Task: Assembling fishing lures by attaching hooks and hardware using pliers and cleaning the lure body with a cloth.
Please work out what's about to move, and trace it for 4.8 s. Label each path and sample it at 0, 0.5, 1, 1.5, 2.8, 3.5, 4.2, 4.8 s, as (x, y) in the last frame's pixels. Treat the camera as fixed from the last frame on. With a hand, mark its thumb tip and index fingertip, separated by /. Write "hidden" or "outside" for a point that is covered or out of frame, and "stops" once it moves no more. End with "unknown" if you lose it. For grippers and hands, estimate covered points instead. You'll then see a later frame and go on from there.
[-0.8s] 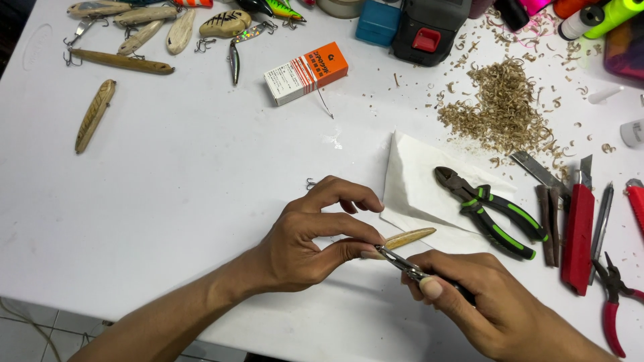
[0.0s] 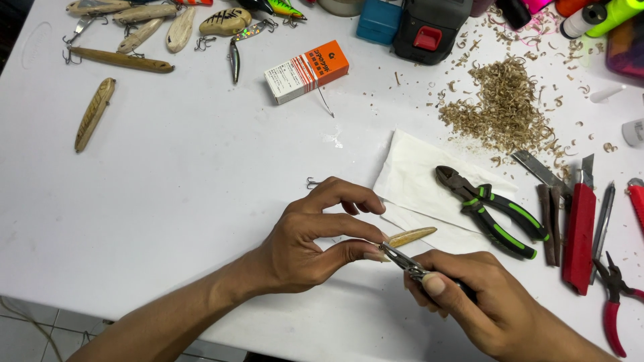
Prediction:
black-handled split ring pliers: (419, 274) (429, 262) (427, 258) (427, 251) (419, 249) (462, 307) (479, 310) (479, 310)
treble hook with split ring: hidden (391, 242) (389, 233) (377, 229) (368, 222) (369, 204) (352, 185) (351, 180)
red-handled round-nose pliers: (615, 292) (615, 292) (615, 292) (615, 292) (615, 292) (615, 292) (615, 292) (632, 293)
left hand: (381, 254)/(385, 238) (387, 254)/(375, 247) (376, 236)/(376, 243) (367, 221)/(368, 232) (364, 211)/(357, 224) (360, 201)/(358, 206) (342, 184)/(342, 184) (338, 178)/(338, 181)
right hand: (429, 278)/(419, 304) (441, 261)/(425, 298) (440, 260)/(430, 291) (430, 265)/(417, 240) (418, 264)/(419, 232) (440, 325)/(453, 283) (597, 298)/(638, 275) (603, 318)/(632, 287)

